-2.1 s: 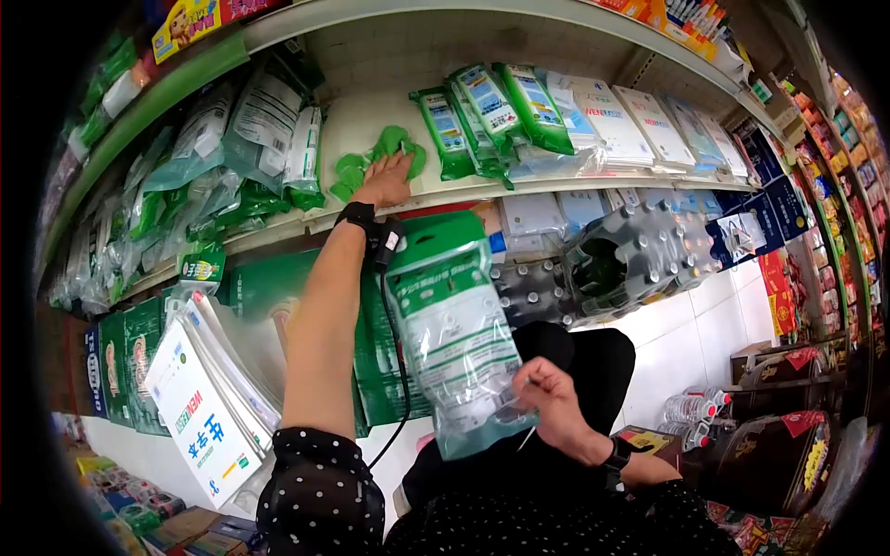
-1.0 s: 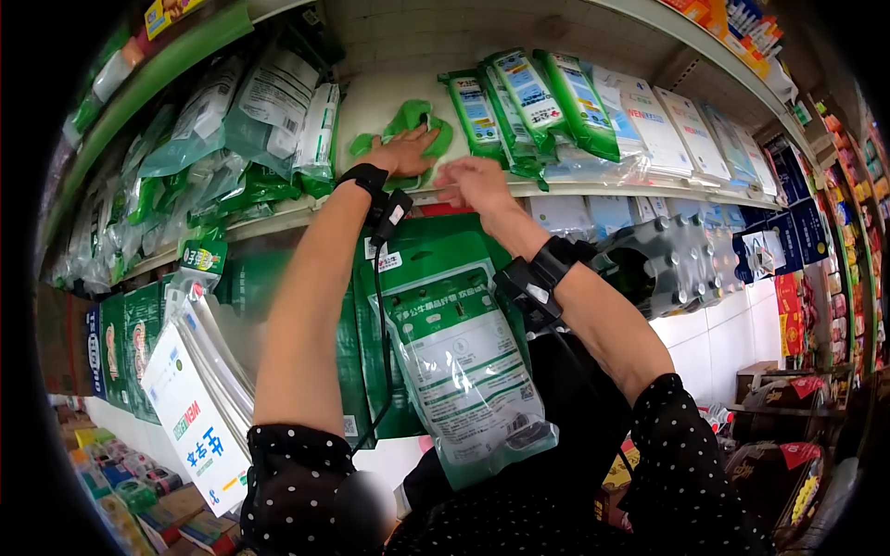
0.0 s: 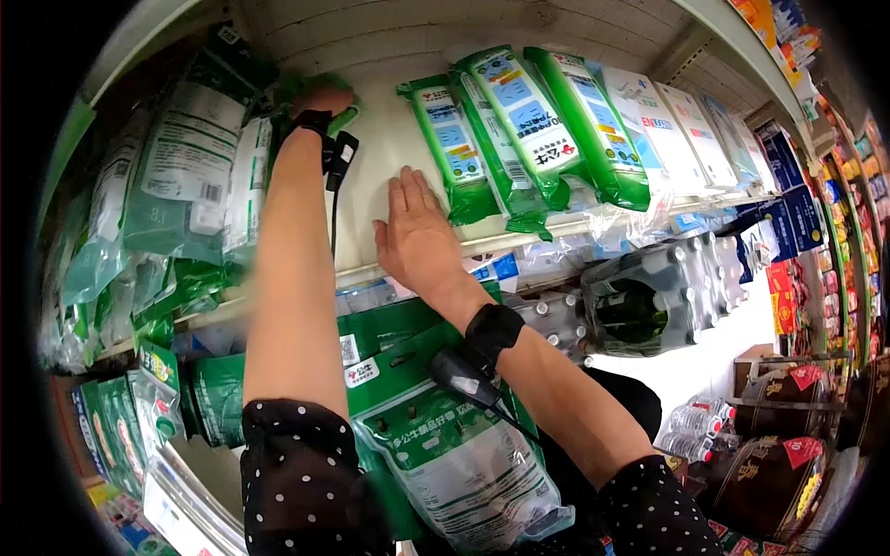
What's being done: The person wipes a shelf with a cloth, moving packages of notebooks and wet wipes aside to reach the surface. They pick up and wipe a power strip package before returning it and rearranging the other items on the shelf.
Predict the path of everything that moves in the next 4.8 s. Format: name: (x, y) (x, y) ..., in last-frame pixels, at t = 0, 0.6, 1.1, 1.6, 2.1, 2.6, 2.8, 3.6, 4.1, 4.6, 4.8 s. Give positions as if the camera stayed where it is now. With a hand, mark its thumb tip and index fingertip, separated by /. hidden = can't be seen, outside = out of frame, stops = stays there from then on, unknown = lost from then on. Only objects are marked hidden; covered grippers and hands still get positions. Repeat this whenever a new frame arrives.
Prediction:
green cleaning cloth mitt: (318, 100) (311, 105) (317, 105) (308, 110) (324, 120) (313, 115) (319, 130) (323, 126) (323, 114) (328, 171) (323, 204)
left hand: (347, 86)/(324, 71) (330, 100)/(321, 79) (337, 92)/(316, 77) (320, 111)/(323, 81) (351, 110)/(335, 92) (329, 97)/(312, 102) (334, 115)/(318, 121) (338, 109)/(320, 114) (330, 98)/(318, 99) (345, 166)/(326, 167) (321, 209)/(326, 192)

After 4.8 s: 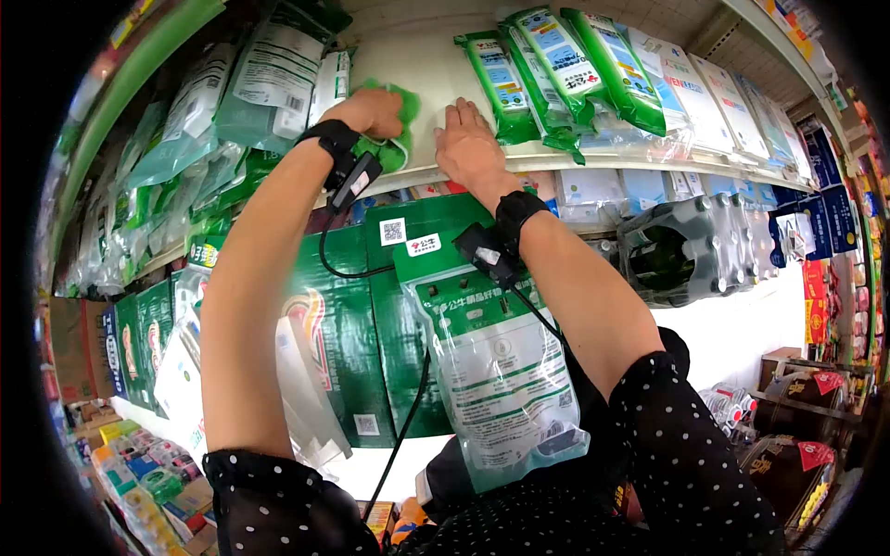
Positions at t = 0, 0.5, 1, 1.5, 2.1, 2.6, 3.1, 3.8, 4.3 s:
green cleaning cloth mitt: (387, 122) (405, 144) (389, 175) (344, 166) (364, 178) (439, 171) (374, 187) (415, 140) (387, 108)
left hand: (385, 124)/(390, 115) (390, 148)/(436, 144) (405, 158)/(409, 153) (373, 122)/(365, 117) (379, 157)/(391, 142) (474, 152)/(478, 140) (390, 159)/(389, 146) (450, 165)/(455, 133) (400, 98)/(379, 74)
right hand: (441, 132)/(453, 107) (503, 160)/(483, 140) (500, 172)/(486, 147) (492, 166)/(484, 149) (494, 162)/(487, 151) (495, 171)/(483, 145) stops

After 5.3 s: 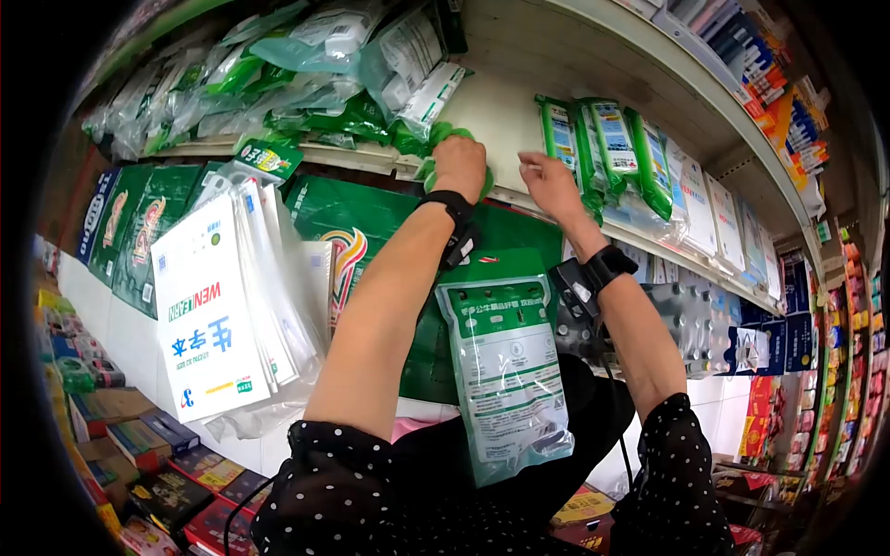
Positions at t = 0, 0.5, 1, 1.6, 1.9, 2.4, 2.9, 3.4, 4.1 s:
green cleaning cloth mitt: (452, 160) (435, 165) (441, 156) (445, 155) (439, 170) (438, 173) (446, 160) (447, 154) (422, 164)
green and white wet wipes pack: (430, 99) (432, 97) (461, 92) (518, 115) (524, 133) stops
green wet wipes pack with blue label: (410, 136) (410, 136) (410, 136) (410, 136) (410, 136) (419, 111) (448, 96) (522, 112) (526, 131)
left hand: (469, 160)/(469, 159) (484, 172)/(481, 145) (473, 161)/(465, 145) (470, 157)/(464, 146) (488, 151)/(478, 120) (492, 157)/(480, 126) (478, 163)/(468, 144) (470, 158)/(468, 152) (428, 159)/(441, 158)
right hand: (522, 168)/(522, 157) (408, 135)/(452, 104) (481, 107)/(471, 91) (510, 136)/(509, 119) (418, 152)/(427, 112) (427, 140)/(424, 114) (472, 99)/(470, 91) (563, 123)/(559, 116) (515, 198)/(497, 181)

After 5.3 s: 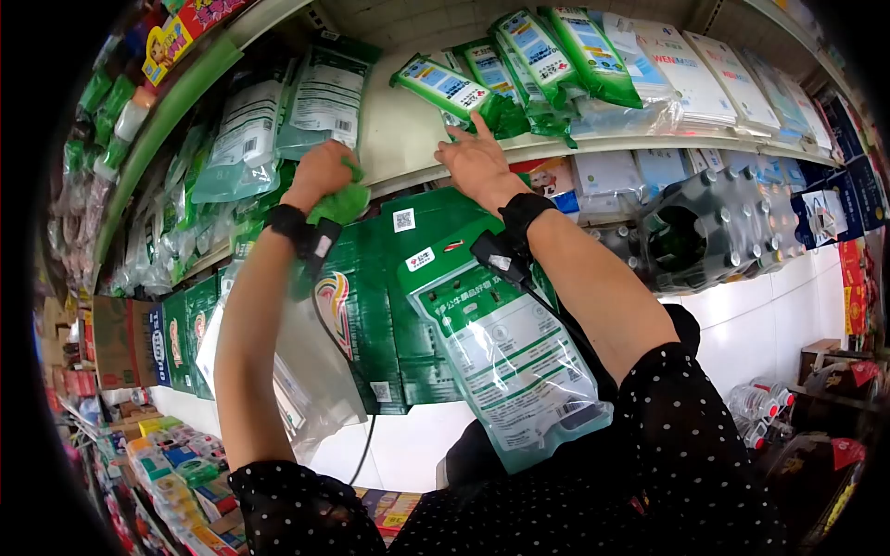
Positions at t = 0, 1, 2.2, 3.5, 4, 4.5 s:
green cleaning cloth mitt: (341, 195) (348, 202) (376, 139) (365, 191) (328, 115) (375, 156)
left hand: (344, 172)/(353, 162) (352, 190)/(358, 176) (394, 143)/(386, 129) (360, 175)/(355, 166) (326, 78)/(296, 48) (382, 177)/(376, 153)
right hand: (452, 158)/(448, 156) (452, 170)/(449, 164) (466, 167)/(438, 156) stops

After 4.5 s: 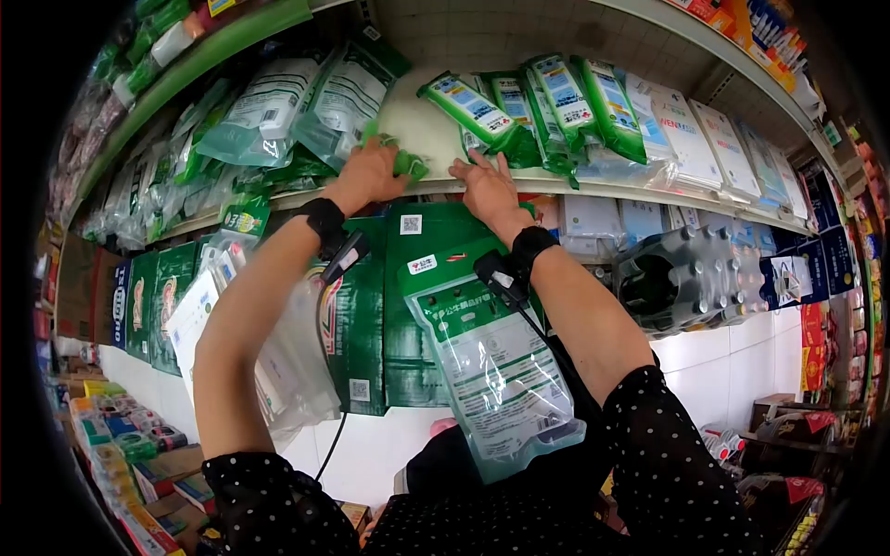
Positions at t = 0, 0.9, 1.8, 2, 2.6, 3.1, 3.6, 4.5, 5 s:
green cleaning cloth mitt: (391, 158) (407, 95) (388, 154) (358, 171) (385, 164) (348, 145) (418, 140) (413, 77) (408, 125)
left hand: (393, 180)/(392, 156) (421, 108)/(411, 87) (393, 167)/(383, 157) (371, 171)/(356, 171) (392, 170)/(385, 157) (376, 144)/(355, 130) (408, 158)/(424, 132) (422, 83)/(415, 79) (409, 132)/(405, 126)

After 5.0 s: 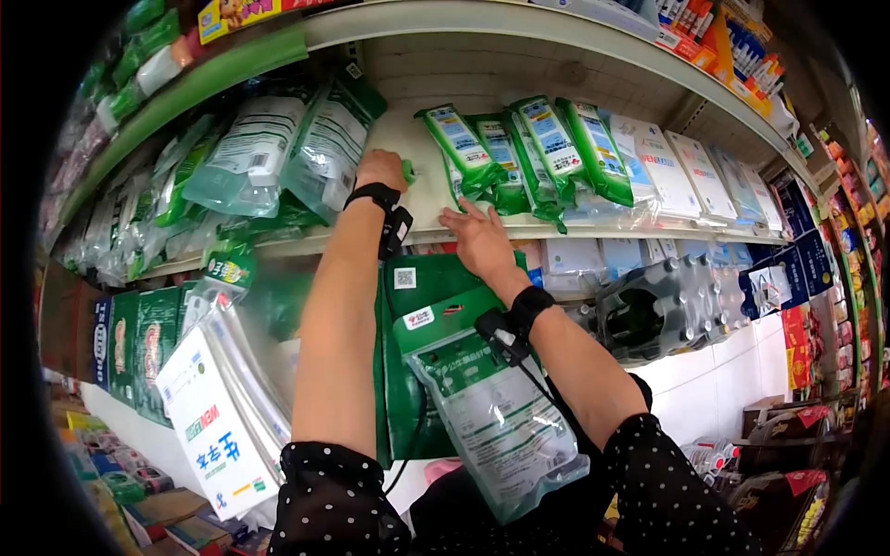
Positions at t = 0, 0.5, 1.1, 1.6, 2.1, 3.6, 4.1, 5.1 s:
green cleaning cloth mitt: (395, 171) (375, 211) (498, 241) (674, 352) (642, 298) (637, 280) (647, 284) (641, 279)
green and white wet wipes pack: (458, 171) hidden hidden hidden hidden (478, 147) (463, 159) (421, 158)
green wet wipes pack with blue label: (460, 146) (460, 146) (460, 146) (460, 146) (467, 151) (472, 166) stops
left hand: (396, 178)/(392, 171) (378, 219)/(367, 201) (508, 240)/(490, 230) (673, 382)/(643, 346) (481, 187)/(467, 163) (484, 177)/(484, 155) (443, 185)/(452, 162) (579, 143)/(536, 127)
right hand: (463, 239)/(444, 220) (554, 293)/(540, 280) (659, 381)/(645, 335) (689, 360)/(688, 337) (656, 298)/(649, 289) (656, 287)/(645, 278) (663, 291)/(652, 283) (658, 286)/(647, 277)

